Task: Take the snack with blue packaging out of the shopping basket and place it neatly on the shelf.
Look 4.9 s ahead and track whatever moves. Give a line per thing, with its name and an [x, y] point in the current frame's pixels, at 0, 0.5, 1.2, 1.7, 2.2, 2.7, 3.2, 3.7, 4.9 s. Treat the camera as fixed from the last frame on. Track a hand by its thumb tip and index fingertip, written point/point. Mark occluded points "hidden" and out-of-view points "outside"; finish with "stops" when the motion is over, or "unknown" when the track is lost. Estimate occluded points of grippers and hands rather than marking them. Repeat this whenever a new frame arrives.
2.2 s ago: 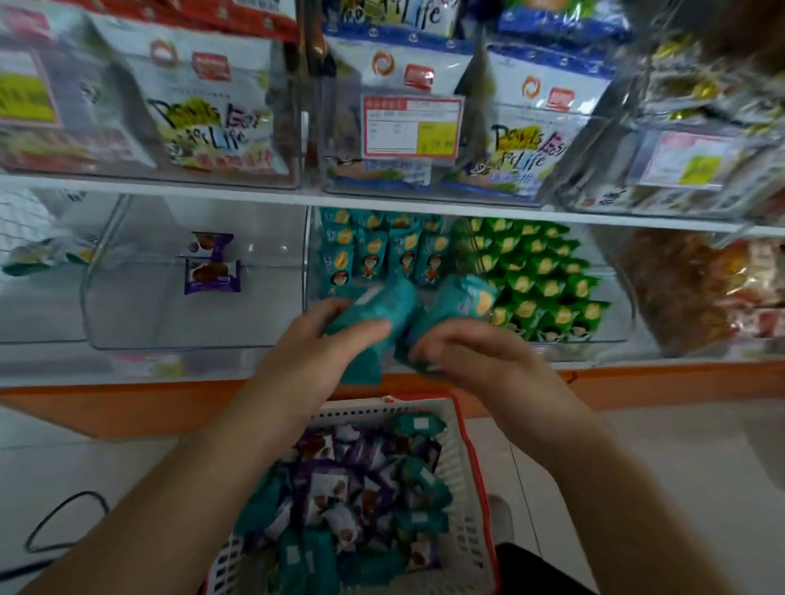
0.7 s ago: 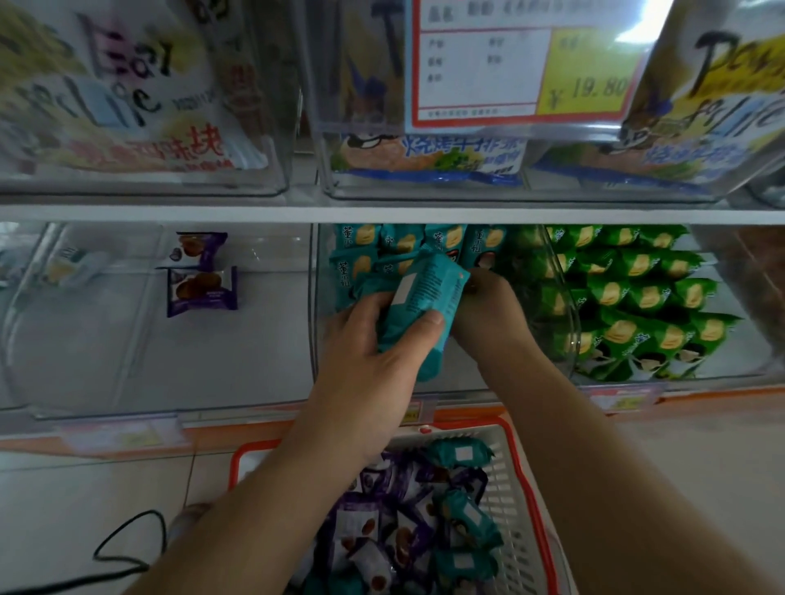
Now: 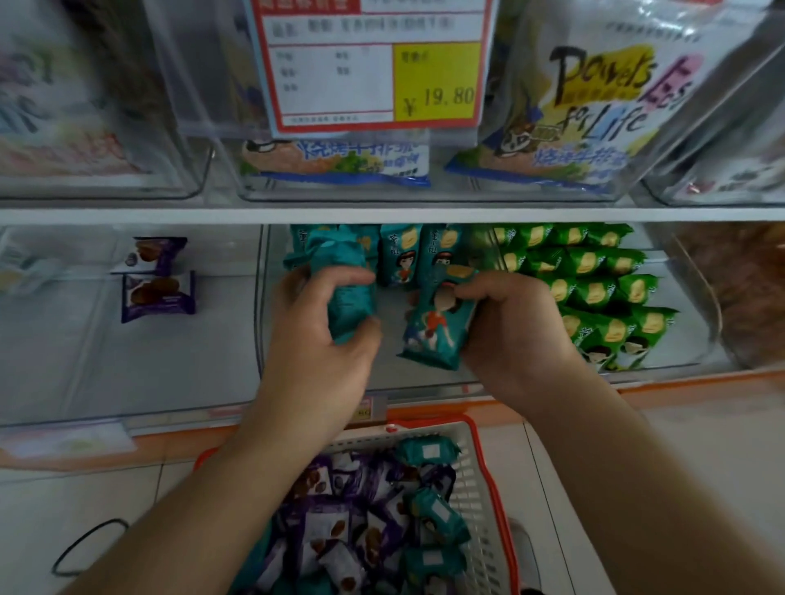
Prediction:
teal snack packet: [439, 317] [412, 290] [408, 274] [406, 274] stops
teal snack packet: [345, 288] [339, 294] [355, 298] [400, 297] [396, 296] [403, 341] [396, 335] [420, 339] [445, 273]
left hand: [381, 313]/[382, 276] [354, 334]/[373, 296] [365, 330]/[382, 297] [405, 350]/[384, 269] [402, 331]/[383, 287] [376, 350]/[378, 307] [365, 355]/[376, 322] [373, 356]/[381, 330] [380, 358]/[398, 333]
right hand: [453, 298]/[423, 285] [404, 294]/[421, 251] [407, 286]/[436, 235] [387, 292]/[389, 283] [387, 290]/[407, 272] [430, 328]/[420, 304] [396, 368]/[392, 308] [412, 361]/[416, 323] [430, 323]/[427, 305]

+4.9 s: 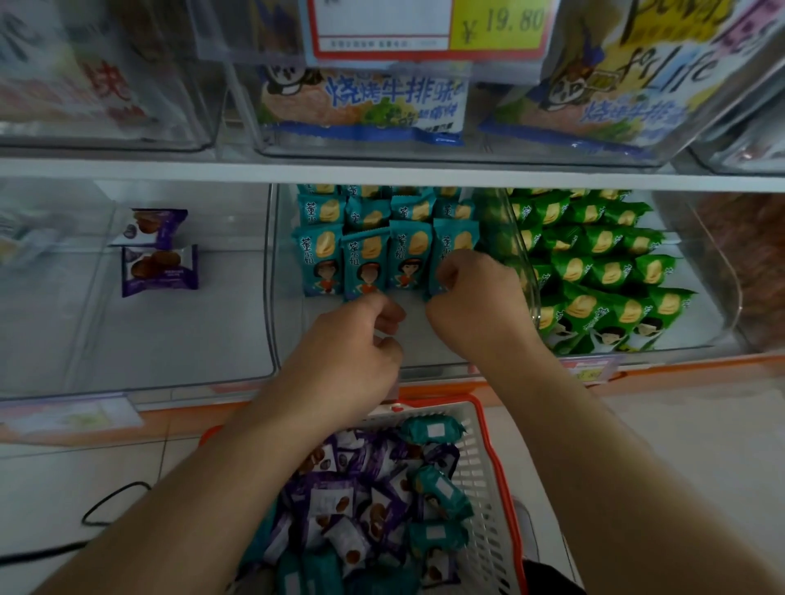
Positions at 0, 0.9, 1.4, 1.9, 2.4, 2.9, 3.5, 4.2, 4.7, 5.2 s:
teal snack packet: [443, 492] [428, 488] [425, 486] [484, 478] [476, 248] [462, 266] [475, 272] [461, 271] [481, 275] [481, 275]
teal snack packet: [437, 536] [417, 540] [416, 541] [501, 575] [427, 284] [417, 293] [418, 280] [416, 282] [392, 324] [422, 287]
teal snack packet: [321, 573] [324, 576] [326, 571] [378, 586] [379, 426] [380, 338] [380, 335] [374, 329] [347, 251] [348, 253]
teal snack packet: [290, 577] [290, 571] [284, 566] outside [365, 420] [382, 281] [388, 281] [383, 273] [378, 247] [381, 253]
left hand: [393, 335]/[411, 310] [368, 592]/[337, 573] [358, 592]/[321, 590] outside/[393, 558] unknown
right hand: [444, 300]/[440, 282] [434, 548]/[429, 490] [418, 567]/[437, 512] outside/[467, 542] [409, 289]/[407, 291] [403, 322]/[410, 312] [422, 332]/[426, 304] [436, 332]/[430, 294] [407, 320]/[403, 291] [394, 334]/[402, 340]

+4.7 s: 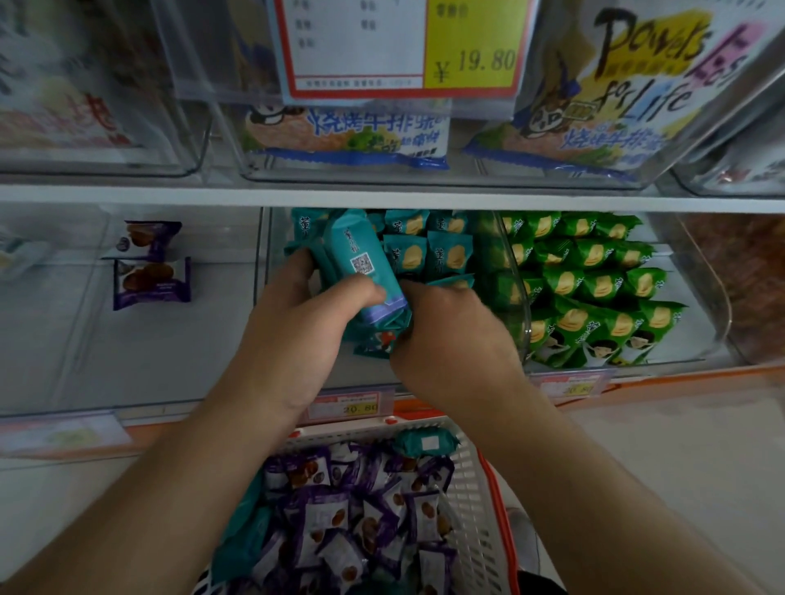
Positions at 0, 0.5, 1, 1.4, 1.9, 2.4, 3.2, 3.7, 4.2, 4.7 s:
teal snack packet: [383, 340] [414, 301] [415, 294] hidden hidden hidden hidden hidden [415, 294] [415, 294]
teal snack packet: [334, 272] [335, 273] [346, 294] [391, 293] [427, 292] [447, 292] [378, 312] [375, 309] [362, 294] [365, 299]
teal snack packet: [364, 267] [368, 273] [371, 279] [339, 279] [336, 308] [357, 319] [350, 297] [341, 305] [312, 290] [316, 299]
left hand: [377, 292]/[373, 260] [376, 298]/[374, 264] [379, 307]/[387, 273] [330, 303]/[384, 256] [377, 272]/[378, 267] [370, 278]/[349, 258] [318, 323]/[336, 266] [312, 319]/[311, 298] [357, 335]/[353, 335] [367, 352]/[362, 329]
right hand: [398, 336]/[394, 306] [386, 349]/[394, 355] [391, 348]/[380, 333] [396, 270]/[379, 291] [426, 266]/[421, 262] [463, 256]/[411, 265] [365, 324]/[377, 272] [368, 316]/[401, 287] [382, 344]/[370, 343] [390, 353]/[368, 341]

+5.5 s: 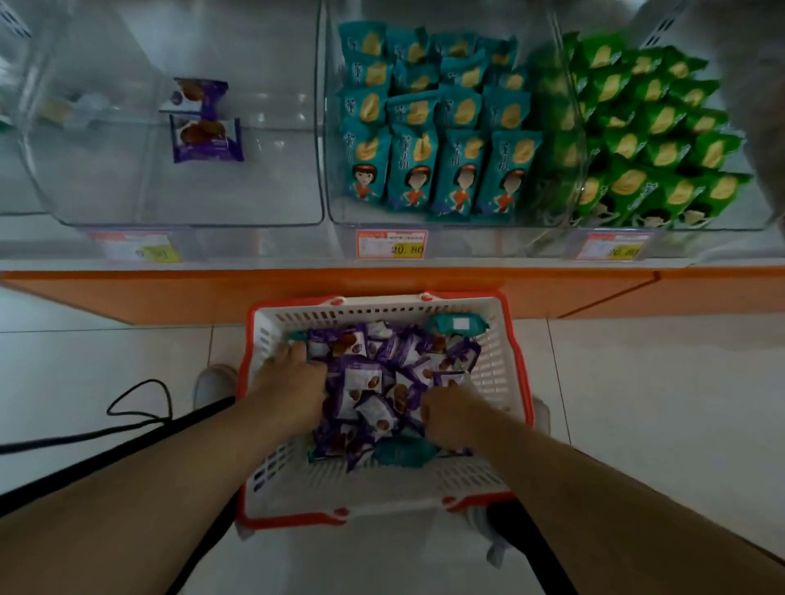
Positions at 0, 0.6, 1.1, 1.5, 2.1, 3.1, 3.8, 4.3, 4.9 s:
teal snack packet: [405, 451] [390, 450] [385, 426] [375, 421] [579, 208] [510, 166] [521, 146] stops
teal snack packet: hidden hidden hidden hidden [395, 322] [469, 115] [492, 122] [466, 137] [468, 194]
teal snack packet: [296, 337] [299, 343] [299, 352] [303, 353] [413, 289] [408, 104] [401, 110] [389, 99] [421, 145]
left hand: [326, 405]/[323, 373] [297, 392]/[296, 361] [297, 399]/[296, 363] [286, 391]/[288, 367] [428, 297]/[417, 294] [403, 65]/[444, 96] [389, 55]/[449, 76] [396, 73]/[412, 83] [449, 166]/[405, 117]
right hand: [431, 425]/[433, 425] [401, 467]/[405, 441] [396, 423]/[407, 430] [382, 411]/[395, 419] [617, 175]/[585, 199] [541, 124]/[522, 101] [515, 57]/[521, 85] [454, 110]/[491, 91] [456, 78]/[451, 70]

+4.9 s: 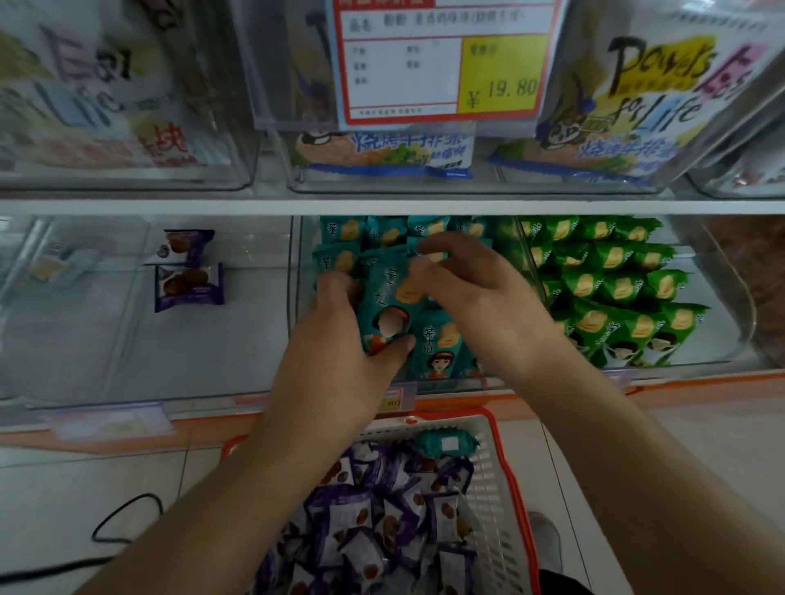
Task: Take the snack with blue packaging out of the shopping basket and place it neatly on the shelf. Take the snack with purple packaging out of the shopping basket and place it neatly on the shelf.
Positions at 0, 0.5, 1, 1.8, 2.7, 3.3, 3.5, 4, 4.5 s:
teal snack packet: [391, 301] [388, 332] [392, 338] stops
teal snack packet: [445, 443] [445, 443] [445, 443] [425, 448] [394, 297] [345, 333] [334, 344] stops
left hand: [416, 335]/[371, 292] [395, 362]/[381, 347] [419, 403]/[412, 415] [405, 476]/[407, 466] [322, 368]/[321, 318] [279, 343]/[293, 320] [290, 367]/[294, 358] [210, 575]/[264, 503] [160, 575]/[166, 539]
right hand: [416, 264]/[412, 251] [395, 344]/[390, 318] [437, 430]/[427, 451] [432, 481]/[417, 453] [396, 287]/[421, 235] [340, 348]/[335, 302] [361, 343]/[344, 327] [503, 536]/[501, 495] [449, 548]/[445, 537]

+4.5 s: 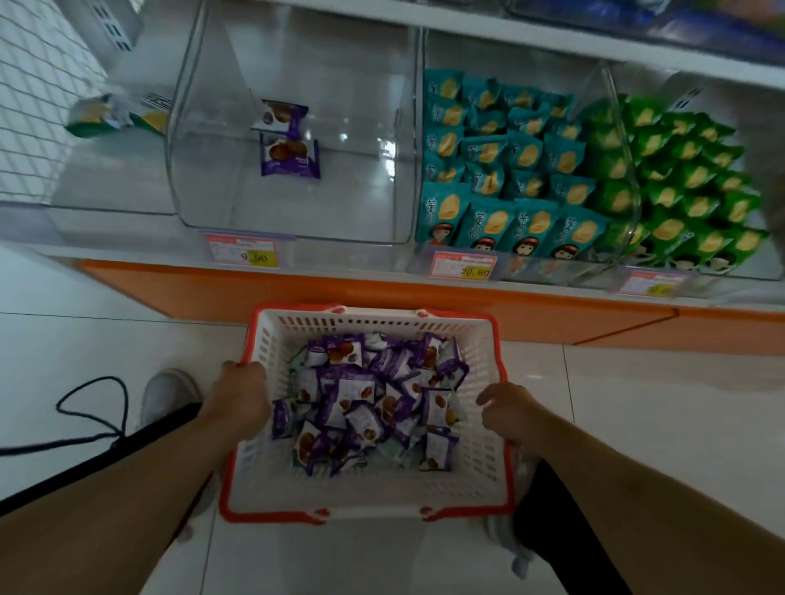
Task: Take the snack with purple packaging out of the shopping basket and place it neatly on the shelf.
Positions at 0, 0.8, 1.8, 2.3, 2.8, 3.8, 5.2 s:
bunch of purple snack packets: [343, 352] [343, 352] [310, 353] [319, 366] [318, 366] [314, 180] [342, 197]
bunch of purple snack packets: [395, 362] [395, 362] [359, 360] [366, 354] [350, 359] [348, 134] [334, 211]
left hand: [255, 400]/[254, 378] [240, 387]/[252, 349] [320, 351]/[292, 329] [326, 365]/[299, 340] [317, 360]/[308, 349] [286, 165]/[279, 125] [288, 169]/[288, 147]
right hand: [492, 412]/[485, 407] [395, 411]/[401, 380] [354, 362]/[365, 353] [325, 357]/[365, 360] [329, 371]/[335, 365] [315, 133]/[324, 106] [289, 120]/[306, 111]

